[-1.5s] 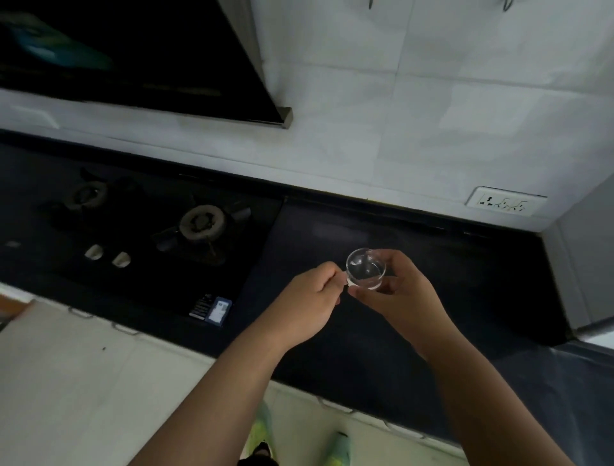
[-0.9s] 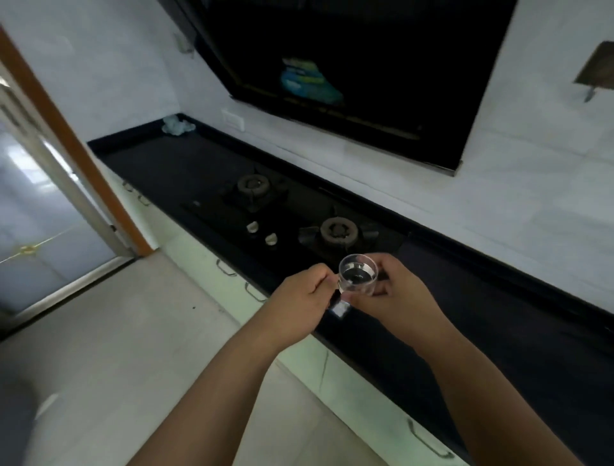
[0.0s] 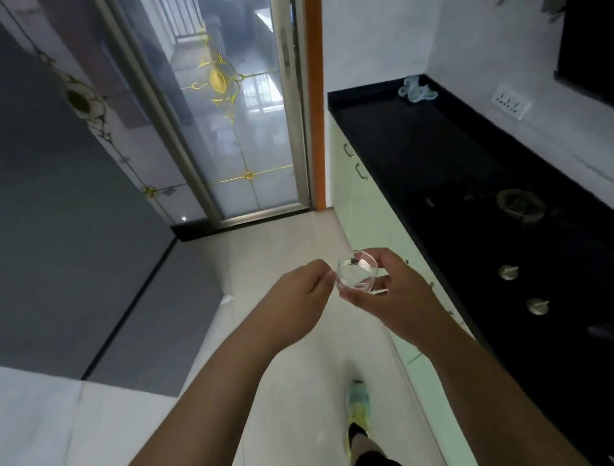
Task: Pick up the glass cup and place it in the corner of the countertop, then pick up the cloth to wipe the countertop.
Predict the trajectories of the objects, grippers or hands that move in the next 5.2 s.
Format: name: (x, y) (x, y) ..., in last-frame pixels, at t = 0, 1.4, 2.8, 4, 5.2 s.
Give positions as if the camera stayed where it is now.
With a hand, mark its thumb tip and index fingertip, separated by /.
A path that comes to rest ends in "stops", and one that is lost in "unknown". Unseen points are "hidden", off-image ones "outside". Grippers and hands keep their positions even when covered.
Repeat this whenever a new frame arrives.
clear glass cup: (357, 272) (322, 87) (414, 93) (412, 87) (415, 80)
light blue polka-dot cloth: (416, 91) (416, 91) (416, 91) (400, 98) (401, 89)
left hand: (330, 270)/(329, 289) (313, 89)/(312, 98) (410, 89)/(413, 92) (393, 111)/(390, 106) (397, 98)/(394, 97)
right hand: (341, 293)/(355, 260) (314, 100)/(327, 91) (405, 98)/(420, 97) (404, 92)/(418, 89) (405, 96)/(404, 92)

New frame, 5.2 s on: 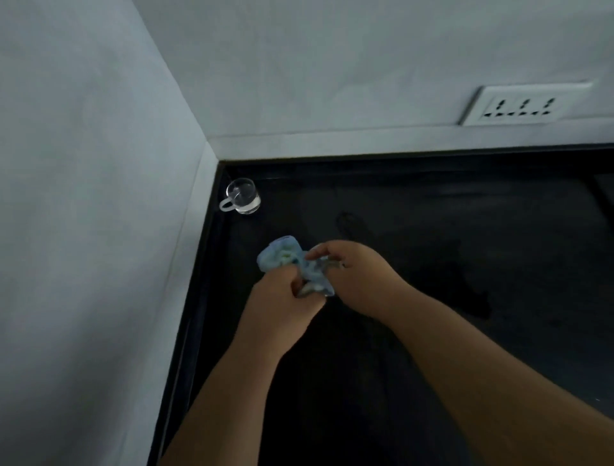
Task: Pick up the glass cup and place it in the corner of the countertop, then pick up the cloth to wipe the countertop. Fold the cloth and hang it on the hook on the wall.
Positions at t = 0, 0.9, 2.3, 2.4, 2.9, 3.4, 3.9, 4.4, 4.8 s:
left hand: (324, 290)/(313, 294) outside unknown

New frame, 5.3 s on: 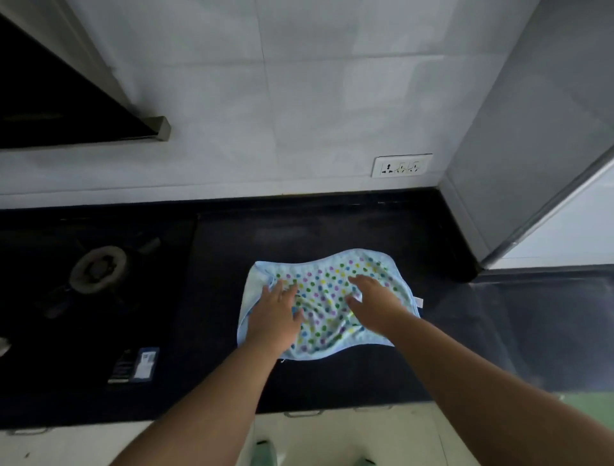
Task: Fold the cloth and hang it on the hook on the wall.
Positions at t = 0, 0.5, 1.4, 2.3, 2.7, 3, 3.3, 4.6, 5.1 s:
light blue polka-dot cloth: (326, 304) (319, 308) (313, 258) (352, 264) (288, 282) (304, 304) (361, 310) (336, 322) (299, 302)
left hand: (299, 308)/(292, 283) (294, 304)/(291, 285) (310, 247)/(300, 228) (348, 257)/(347, 241) (281, 285)/(275, 266) (305, 307)/(292, 290) (359, 318)/(353, 295) (309, 192)/(420, 139) (249, 177)/(328, 59)
right hand: (347, 295)/(348, 275) (334, 299)/(341, 280) (315, 244)/(326, 226) (355, 254)/(376, 240) (289, 271)/(303, 251) (312, 291)/(320, 268) (371, 305)/(384, 284) (389, 154)/(345, 202) (341, 191)/(298, 270)

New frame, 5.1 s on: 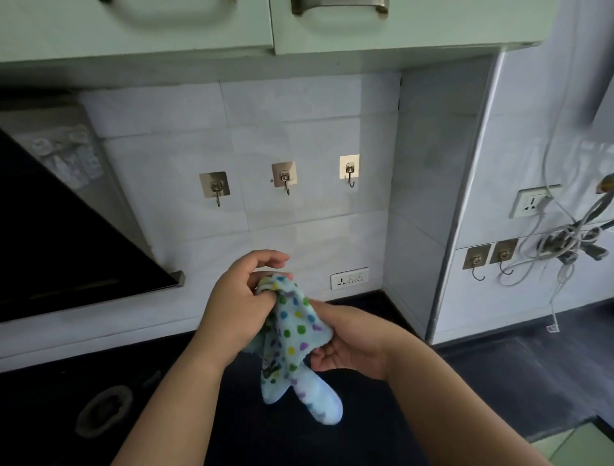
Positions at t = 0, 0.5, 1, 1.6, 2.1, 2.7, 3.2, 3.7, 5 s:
light blue polka-dot cloth: (291, 341) (283, 345) (314, 362) (310, 347) (275, 309) (263, 291) (281, 275) (307, 230) (359, 223)
left hand: (265, 296)/(289, 260) (249, 297)/(260, 286) (283, 341)/(305, 361) (235, 298)/(242, 293) (214, 259)/(215, 244) (201, 251)/(205, 246) (209, 241)/(220, 247) (264, 223)/(268, 198) (351, 214)/(347, 215)
right hand: (298, 295)/(288, 333) (302, 280)/(312, 302) (285, 278)/(303, 285) (351, 282)/(347, 251) (344, 242)/(343, 230) (336, 242)/(331, 242) (342, 216)/(351, 217) (343, 208)/(338, 189) (369, 206)/(370, 211)

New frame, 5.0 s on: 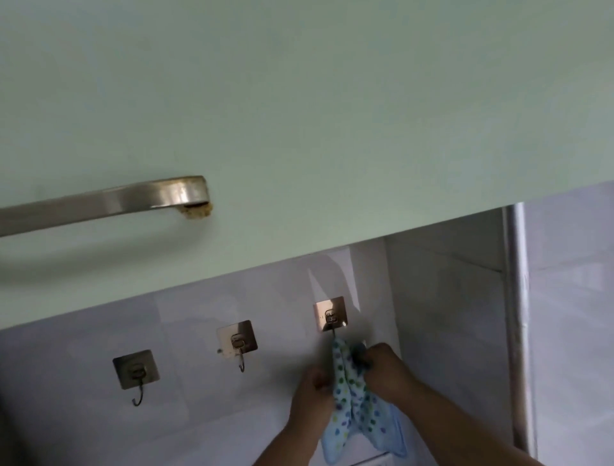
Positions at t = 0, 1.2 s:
left hand: (339, 391)/(334, 391) (340, 358)/(340, 348)
right hand: (369, 366)/(369, 381) (353, 346)/(350, 330)

